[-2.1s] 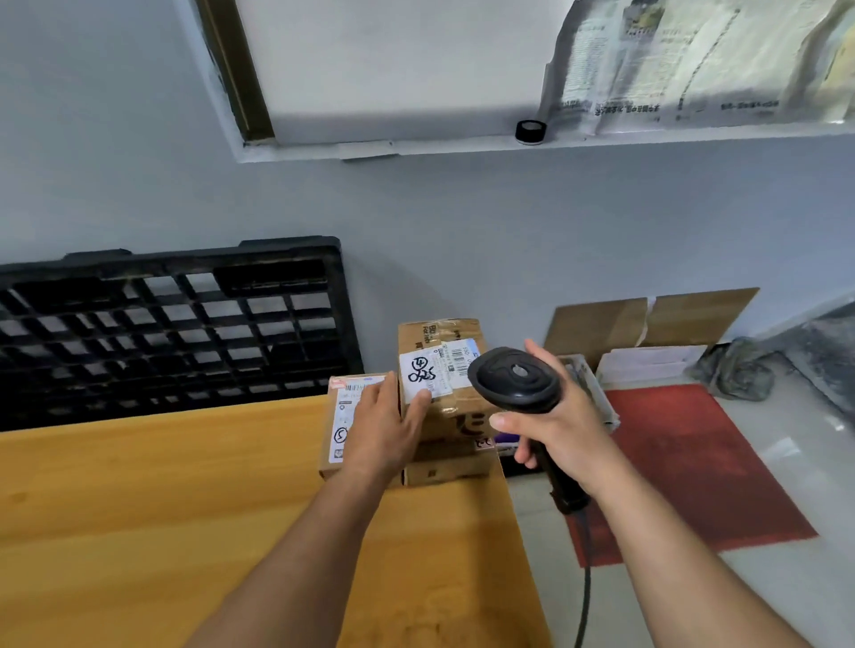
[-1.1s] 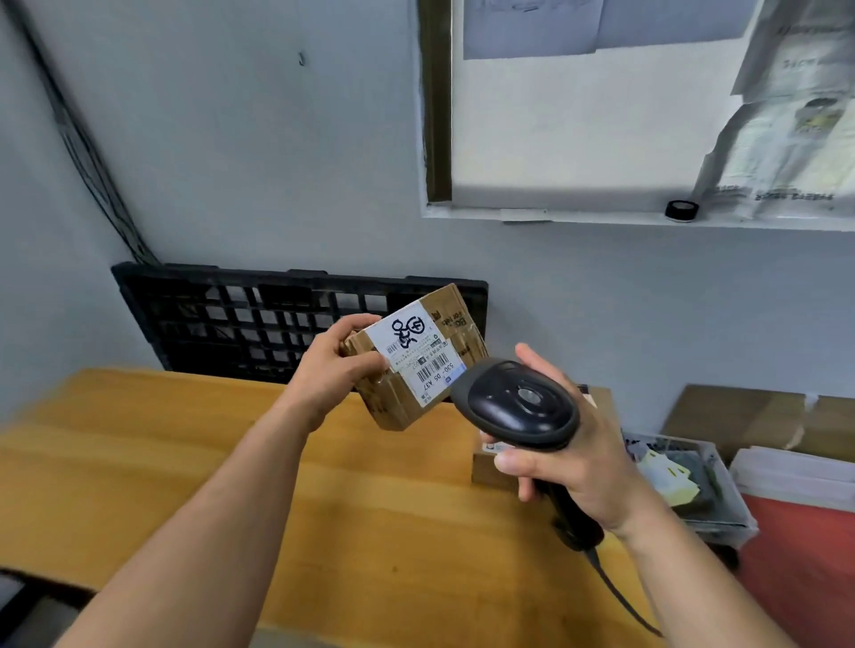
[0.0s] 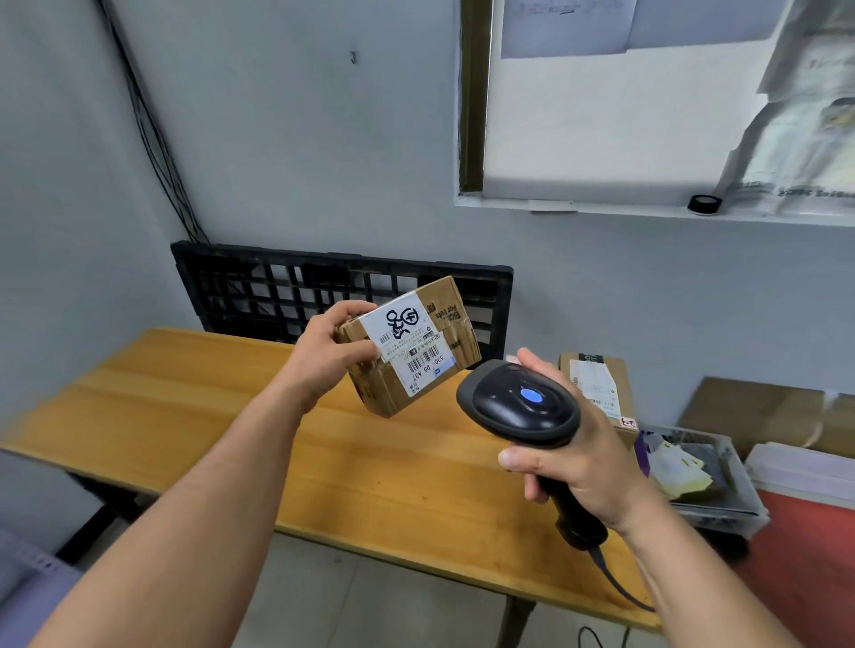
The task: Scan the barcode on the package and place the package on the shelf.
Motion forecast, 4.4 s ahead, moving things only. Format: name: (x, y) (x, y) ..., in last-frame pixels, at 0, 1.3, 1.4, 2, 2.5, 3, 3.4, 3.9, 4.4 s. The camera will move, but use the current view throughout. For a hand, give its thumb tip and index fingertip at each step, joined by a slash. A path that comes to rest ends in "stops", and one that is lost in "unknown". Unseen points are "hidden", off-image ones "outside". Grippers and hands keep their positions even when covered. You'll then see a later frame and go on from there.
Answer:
black barcode scanner: (530, 425) (64, 622) outside hidden hidden hidden hidden hidden hidden
taped cardboard box with smiley print: (409, 345) outside outside hidden hidden hidden hidden hidden hidden
left hand: (375, 350)/(381, 313) outside outside unknown
right hand: (500, 469)/(514, 355) outside outside unknown

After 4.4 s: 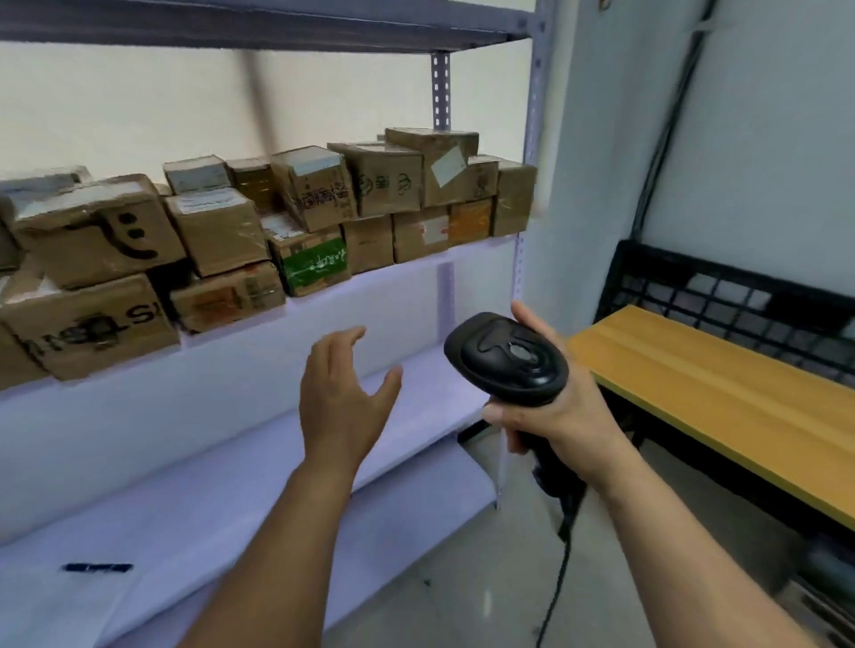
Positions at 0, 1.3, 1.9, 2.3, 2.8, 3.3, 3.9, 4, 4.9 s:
black barcode scanner: (516, 381) outside outside outside outside outside outside outside outside
left hand: (394, 367)/(360, 332) outside outside outside outside outside outside outside outside
right hand: (483, 419)/(508, 307) outside outside outside outside outside outside outside outside

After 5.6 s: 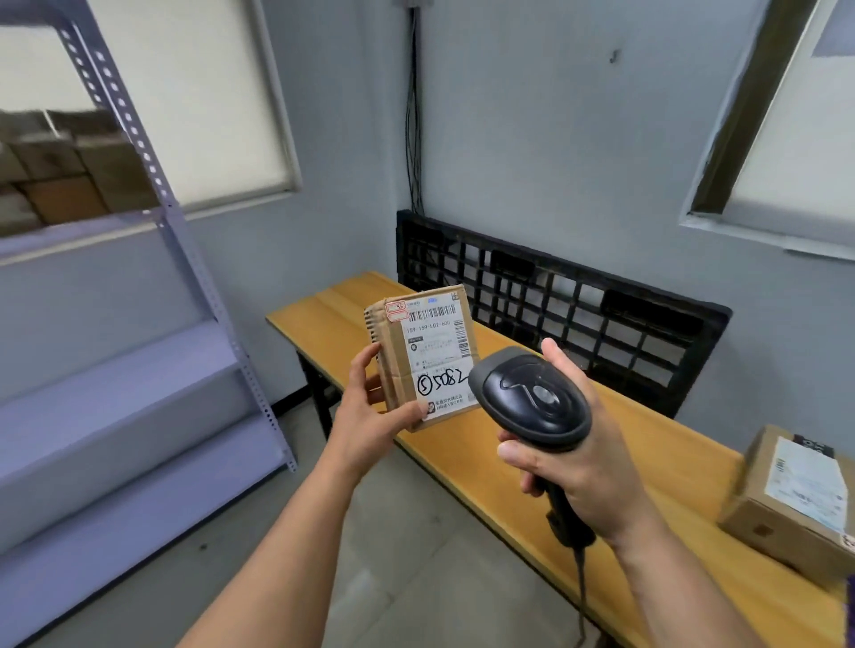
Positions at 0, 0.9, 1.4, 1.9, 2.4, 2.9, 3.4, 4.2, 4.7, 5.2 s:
black barcode scanner: (538, 420) (16, 453) outside outside outside outside outside outside (5, 428) (272, 444)
small cardboard box marked 5082: (423, 355) outside outside outside outside outside outside outside hidden hidden
left hand: (432, 410)/(385, 341) outside outside outside outside outside outside outside (42, 399)/(58, 350) (302, 396)/(302, 338)
right hand: (500, 459)/(545, 342) outside outside outside outside outside outside outside outside/(26, 350) (239, 455)/(309, 368)

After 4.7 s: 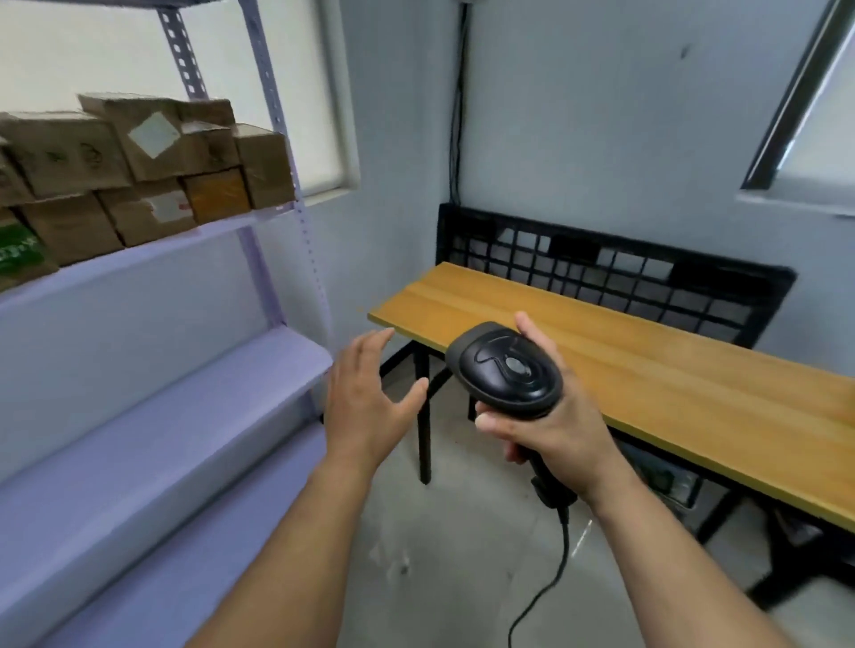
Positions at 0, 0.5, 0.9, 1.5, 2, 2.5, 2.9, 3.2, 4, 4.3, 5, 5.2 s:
black barcode scanner: (514, 391) (758, 378) (825, 325) outside outside outside outside outside outside outside outside outside
cardboard box with black tape and white label: hidden outside outside outside outside outside outside outside (749, 226) (741, 220) (778, 225) (777, 234)
left hand: (432, 377)/(398, 333) (640, 354)/(618, 303) (711, 312)/(696, 269) outside outside outside outside outside (778, 277)/(717, 213) (757, 275)/(713, 205) (804, 282)/(752, 209) (817, 289)/(746, 223)
right hand: (484, 426)/(527, 314) (699, 396)/(774, 309) (776, 340)/(851, 272) outside outside outside outside outside outside outside outside outside

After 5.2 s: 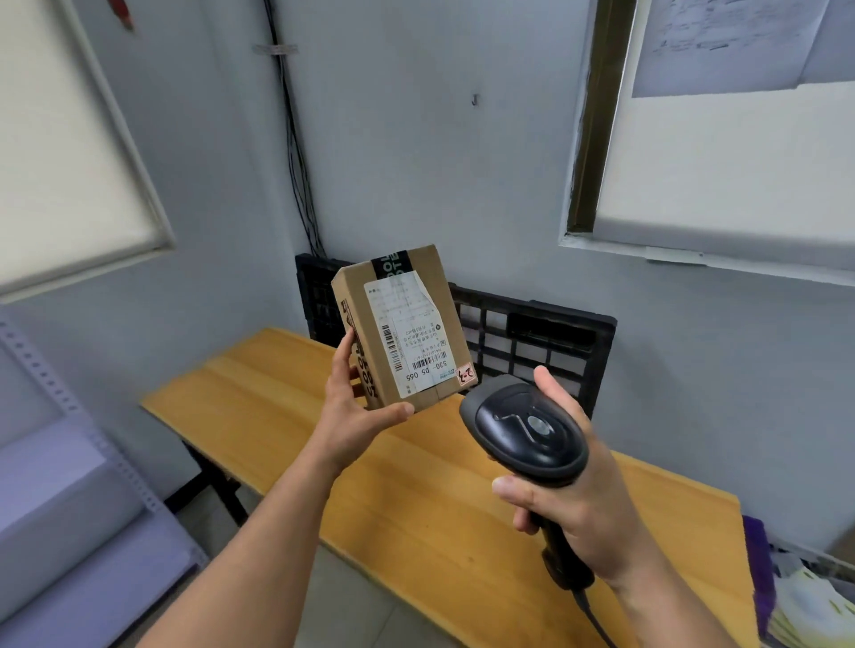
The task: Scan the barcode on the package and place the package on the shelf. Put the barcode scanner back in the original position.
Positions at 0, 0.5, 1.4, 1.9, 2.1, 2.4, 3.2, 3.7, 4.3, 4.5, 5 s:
black barcode scanner: (533, 454) (373, 550) outside outside outside outside hidden hidden hidden outside outside
cardboard box with black tape and white label: (403, 334) (230, 412) outside hidden hidden hidden hidden hidden hidden hidden hidden
left hand: (420, 414)/(354, 327) (264, 503)/(171, 409) outside unknown
right hand: (484, 499)/(529, 371) (322, 630)/(365, 445) outside outside outside unknown

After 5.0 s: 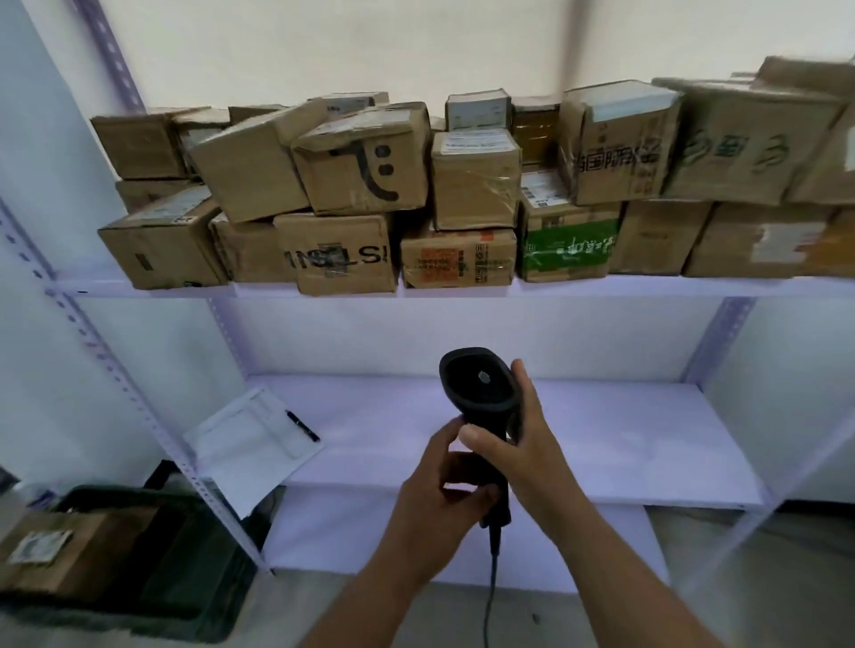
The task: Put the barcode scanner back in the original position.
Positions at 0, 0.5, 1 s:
black barcode scanner: (485, 408) (483, 414) (485, 429)
left hand: (487, 486)/(477, 422) (482, 462)/(476, 412) (484, 453)/(479, 425)
right hand: (453, 428)/(502, 361) (499, 462)/(493, 433) (496, 455)/(491, 438)

